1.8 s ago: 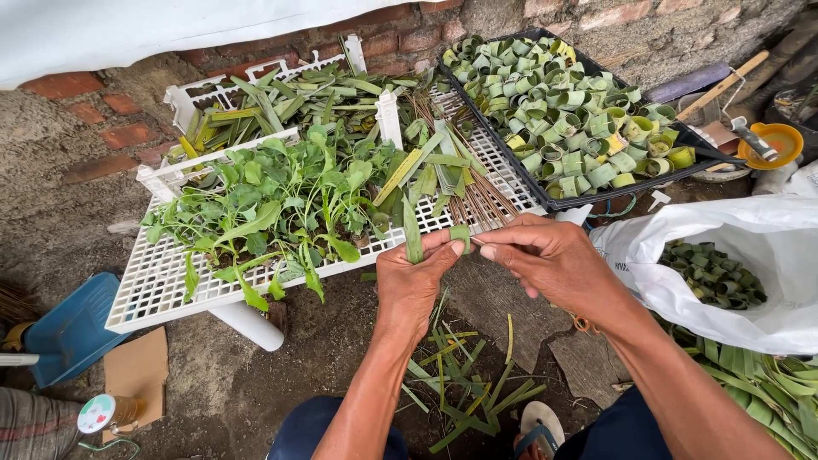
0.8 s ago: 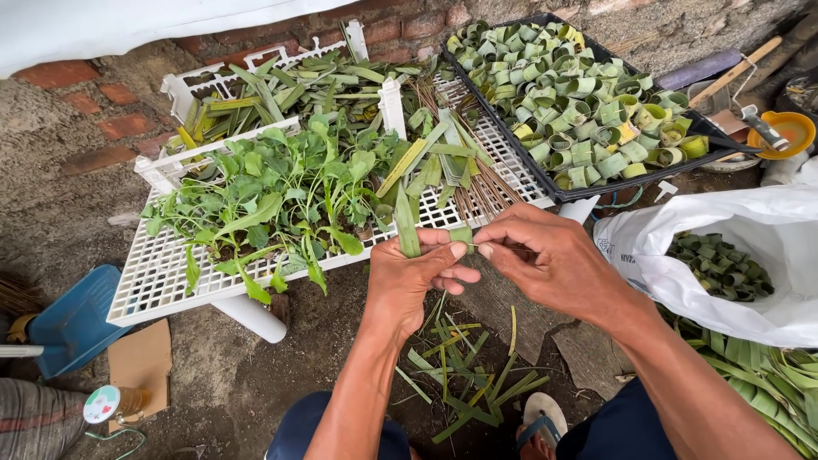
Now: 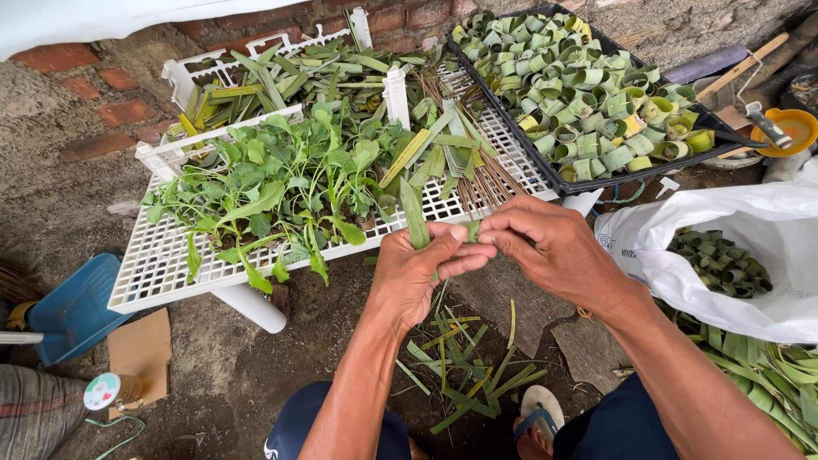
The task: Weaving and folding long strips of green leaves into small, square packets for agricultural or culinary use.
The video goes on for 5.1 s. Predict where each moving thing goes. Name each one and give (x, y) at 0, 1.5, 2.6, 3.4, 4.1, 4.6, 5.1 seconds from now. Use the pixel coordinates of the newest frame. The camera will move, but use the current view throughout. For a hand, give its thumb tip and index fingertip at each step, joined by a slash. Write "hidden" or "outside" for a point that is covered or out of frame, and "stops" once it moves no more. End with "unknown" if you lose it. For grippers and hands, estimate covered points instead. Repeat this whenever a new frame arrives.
green leaf strip: (414, 215) (450, 206) (488, 253) (487, 221) (481, 229) (481, 241) (480, 235)
left hand: (470, 238)/(476, 230) (452, 199)/(463, 190) (502, 252)/(502, 233) (460, 225)/(474, 213) (465, 242)/(481, 217) (477, 233)/(471, 225) (482, 236)/(475, 239)
right hand: (490, 231)/(475, 235) (585, 104)/(596, 89) (502, 201)/(495, 196) (484, 213)/(483, 208) (483, 230)/(485, 223) (486, 233)/(489, 226) (485, 226)/(487, 220)

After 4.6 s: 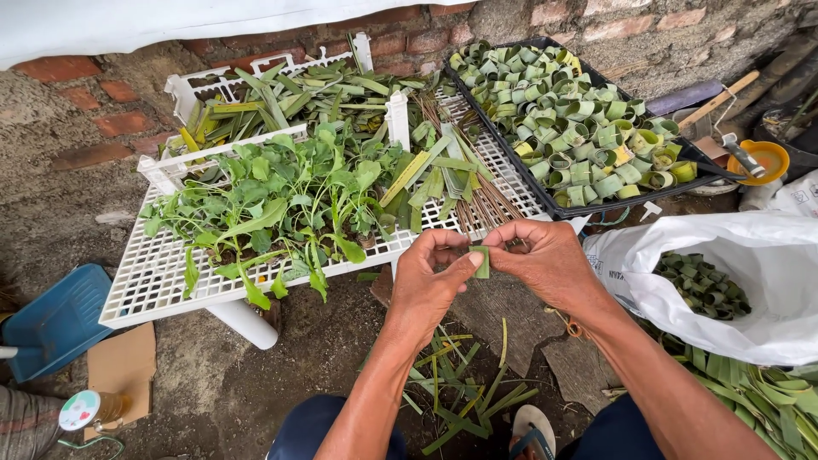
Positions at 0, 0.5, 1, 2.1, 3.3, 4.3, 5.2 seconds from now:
green leaf strip: (479, 262) (479, 256) (472, 250) (454, 233) (458, 231) (461, 241) (473, 295)
left hand: (476, 254)/(469, 246) (480, 257)/(474, 260) (468, 251)/(465, 250) (450, 237)/(446, 230) (452, 246)/(455, 237) (462, 247)/(457, 241) (472, 300)/(473, 300)
right hand: (483, 254)/(486, 247) (483, 247)/(485, 242) (479, 252)/(479, 239) (485, 255)/(468, 228) (472, 263)/(461, 232) (486, 252)/(470, 237) (489, 302)/(475, 294)

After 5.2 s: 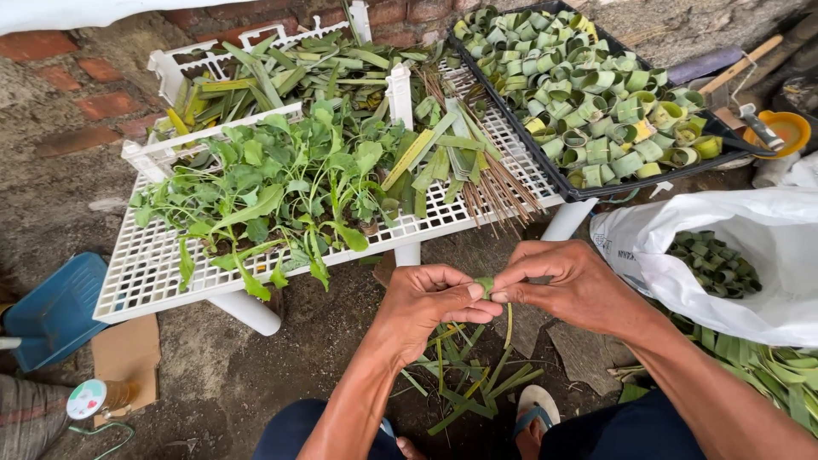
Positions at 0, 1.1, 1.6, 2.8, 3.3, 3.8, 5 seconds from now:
green leaf strip: (484, 287) (508, 195) hidden hidden hidden hidden hidden
wide green leaf strips: hidden hidden hidden hidden hidden (441, 205) (454, 257)
pale green leaf strip: hidden hidden hidden hidden hidden (471, 205) (521, 250)
left hand: (484, 293)/(485, 292) (511, 204)/(511, 201) (599, 40)/(605, 38) (445, 155)/(433, 156) (431, 183)/(423, 176) (460, 243)/(448, 217) (470, 273)/(480, 276)
right hand: (502, 294)/(486, 287) (601, 246)/(592, 233) (600, 256)/(586, 248) (610, 262)/(593, 256) (589, 255)/(576, 251) (542, 226)/(533, 234) (533, 243)/(532, 237)

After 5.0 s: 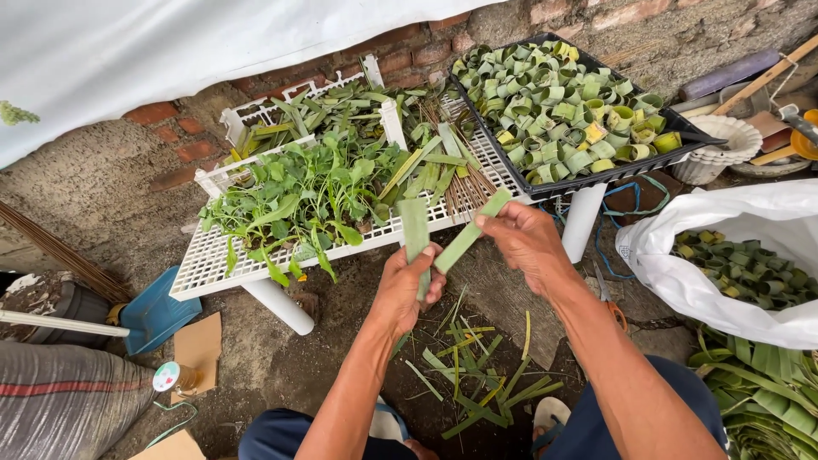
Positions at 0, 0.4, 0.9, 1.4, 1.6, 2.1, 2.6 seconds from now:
wide green leaf strips: (415, 238) (390, 216) (395, 155) (400, 226) (392, 242) (430, 262) (435, 270)
pale green leaf strip: (472, 231) (421, 225) (421, 231) (420, 238) (420, 241) (462, 282) (477, 284)
left hand: (429, 250)/(438, 254) (417, 228)/(420, 233) (405, 174)/(393, 164) (408, 245)/(419, 228) (417, 263)/(420, 249) (458, 291)/(461, 280) (472, 294)/(468, 296)
right hand: (480, 224)/(482, 220) (444, 242)/(448, 237) (467, 212)/(456, 216) (469, 237)/(454, 233) (471, 242)/(456, 240) (480, 245)/(478, 229) (498, 247)/(491, 229)

